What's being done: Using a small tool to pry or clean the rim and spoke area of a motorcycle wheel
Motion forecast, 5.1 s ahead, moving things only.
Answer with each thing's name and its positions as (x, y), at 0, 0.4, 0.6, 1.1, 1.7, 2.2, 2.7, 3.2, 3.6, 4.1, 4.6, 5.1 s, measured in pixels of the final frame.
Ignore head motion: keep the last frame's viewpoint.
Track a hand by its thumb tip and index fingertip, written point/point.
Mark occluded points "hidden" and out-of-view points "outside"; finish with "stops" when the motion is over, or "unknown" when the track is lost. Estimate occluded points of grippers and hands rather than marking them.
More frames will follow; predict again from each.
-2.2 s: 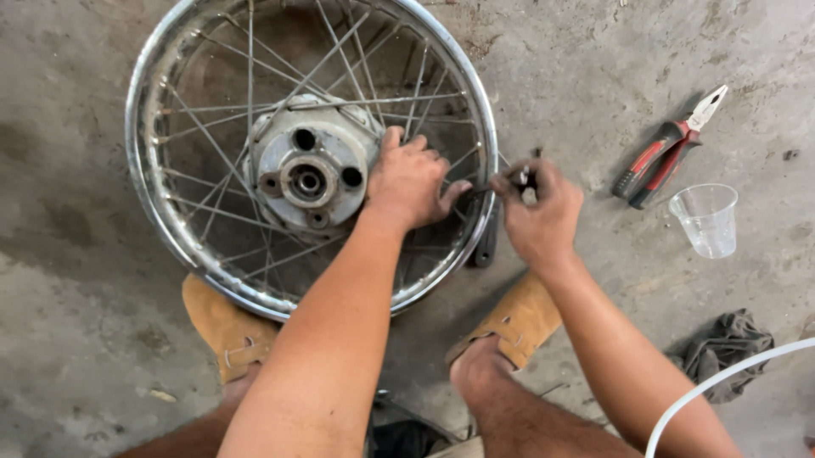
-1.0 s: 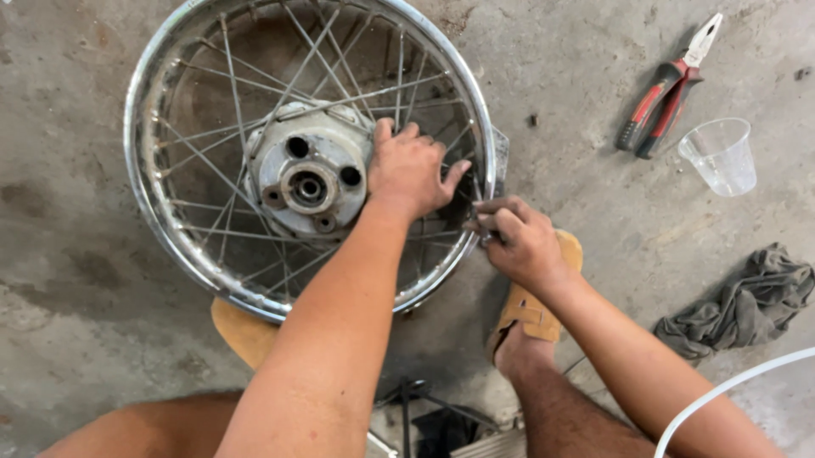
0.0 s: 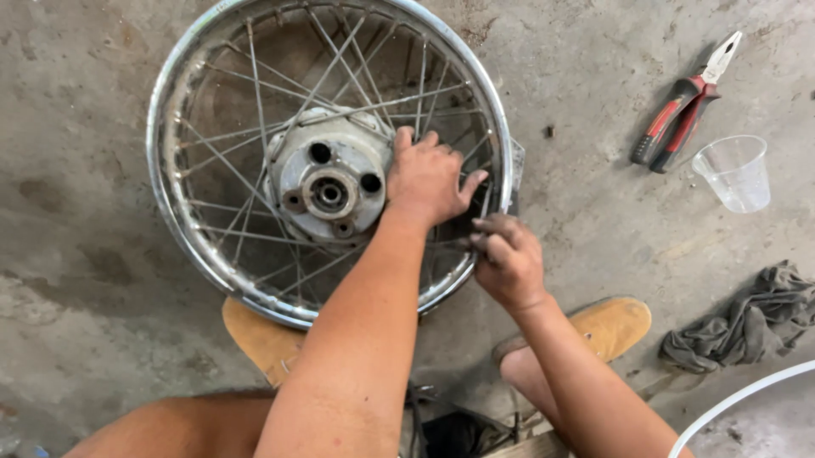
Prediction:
small metal spoke wrench: (484, 219) (514, 165) (530, 182) (500, 227) (500, 219) (498, 220) (485, 225) (473, 213) (501, 148) (504, 204) (495, 196) (505, 167)
right hand: (470, 233)/(476, 241) (511, 150)/(521, 154) (533, 174)/(543, 181) (494, 229)/(503, 240) (492, 211)/(509, 216) (490, 217)/(502, 227) (474, 230)/(480, 241) (452, 225)/(456, 235) (487, 149)/(502, 150) (488, 200)/(507, 200) (480, 186)/(497, 192) (502, 165)/(518, 164)

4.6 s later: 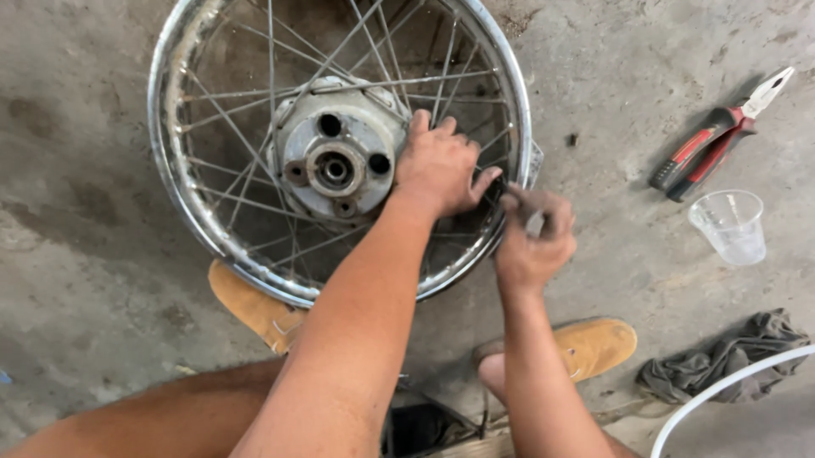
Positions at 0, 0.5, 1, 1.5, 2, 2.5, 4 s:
small metal spoke wrench: (520, 204) (535, 175) (496, 223) (531, 179) (520, 202) (525, 217) (535, 152)
right hand: (505, 191)/(523, 200) (533, 172)/(550, 174) (480, 230)/(487, 239) (519, 171)/(536, 175) (500, 193)/(519, 194) (523, 218)/(532, 225) (528, 145)/(542, 143)

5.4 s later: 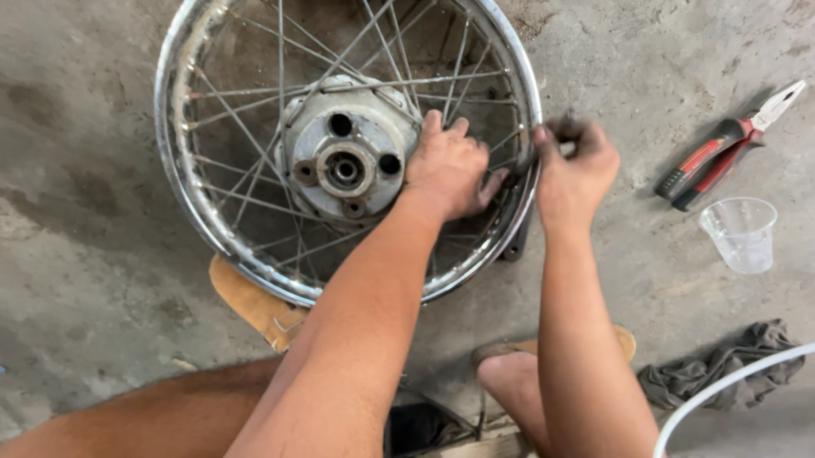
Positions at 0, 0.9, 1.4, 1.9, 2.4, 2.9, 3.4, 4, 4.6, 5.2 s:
small metal spoke wrench: (540, 148) (502, 223) (514, 215) (547, 187) (499, 227) (492, 220) (498, 228) (524, 206) (543, 161) (511, 225)
right hand: (537, 133)/(552, 134) (477, 223)/(498, 235) (493, 213)/(513, 221) (544, 179)/(560, 180) (485, 234)/(490, 247) (472, 236)/(478, 244) (481, 238)/(487, 248) (515, 201)/(528, 207) (534, 159)/(552, 156) (499, 230)/(504, 244)

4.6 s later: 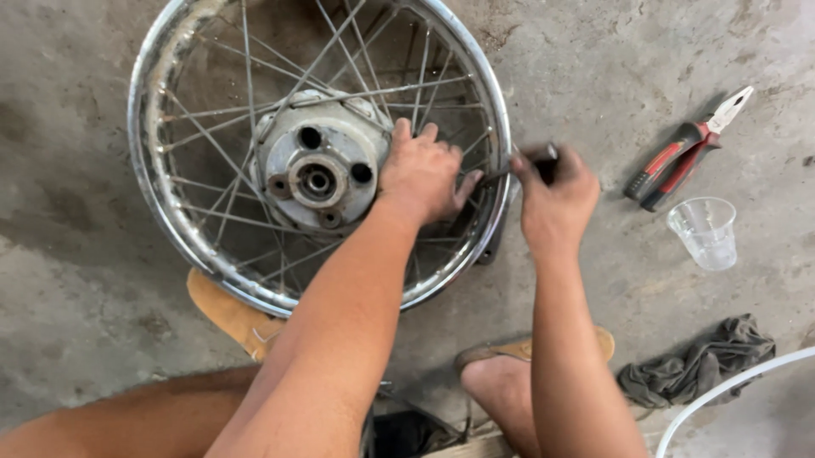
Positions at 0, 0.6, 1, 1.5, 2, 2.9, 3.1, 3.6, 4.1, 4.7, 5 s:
small metal spoke wrench: (517, 165) (488, 229) (473, 227) (499, 210) (514, 166) (514, 183) (517, 203) (479, 221) (476, 228) (492, 221) (495, 210)
right hand: (508, 163)/(525, 160) (478, 235)/(483, 249) (457, 235)/(461, 248) (482, 206)/(498, 216) (521, 149)/(525, 145) (571, 163)/(536, 176) (611, 211)/(563, 232) (506, 258)/(477, 253) (471, 250)/(480, 229) (488, 226)/(488, 223) (489, 210)/(495, 204)

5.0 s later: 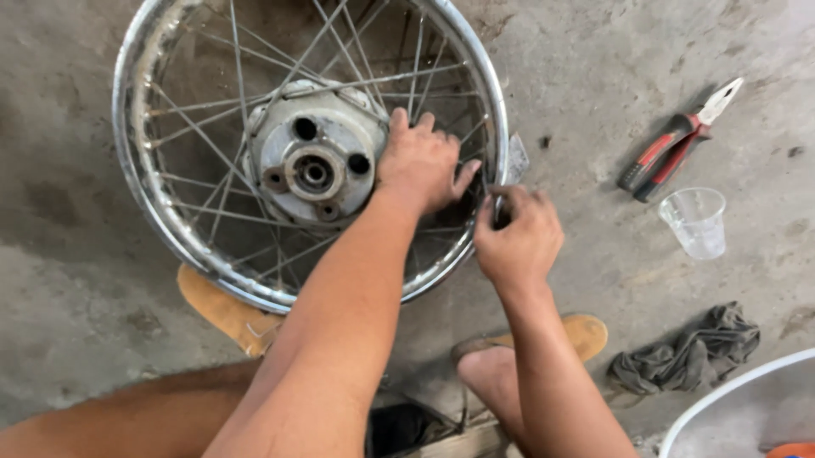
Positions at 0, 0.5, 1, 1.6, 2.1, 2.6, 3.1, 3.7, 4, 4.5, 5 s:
small metal spoke wrench: (494, 201) (503, 145) (502, 136) (522, 169) (493, 223) (480, 221) (473, 218) (484, 219) (489, 219) (505, 167) (490, 201)
right hand: (488, 202)/(494, 195) (522, 69)/(524, 60) (508, 94)/(505, 104) (539, 182)/(538, 161) (492, 252)/(495, 244) (470, 240)/(474, 262) (465, 234)/(461, 255) (475, 256)/(495, 211) (488, 239)/(490, 207) (498, 174)/(496, 151) (461, 233)/(492, 215)

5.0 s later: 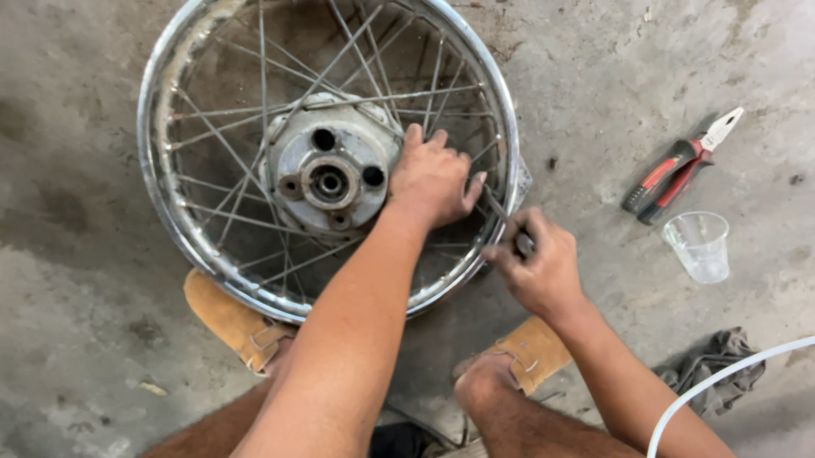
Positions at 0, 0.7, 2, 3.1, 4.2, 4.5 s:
small metal spoke wrench: (507, 220) (525, 181) (514, 135) (497, 161) (526, 148) (511, 167)
left hand: (479, 181)/(454, 165) (475, 182)/(450, 167) (456, 167)/(434, 97) (458, 166)/(437, 92) stops
right hand: (479, 251)/(508, 233) (535, 189)/(525, 182) (511, 130)/(519, 132) (496, 184)/(495, 158) (522, 157)/(536, 153) (506, 172)/(514, 171)

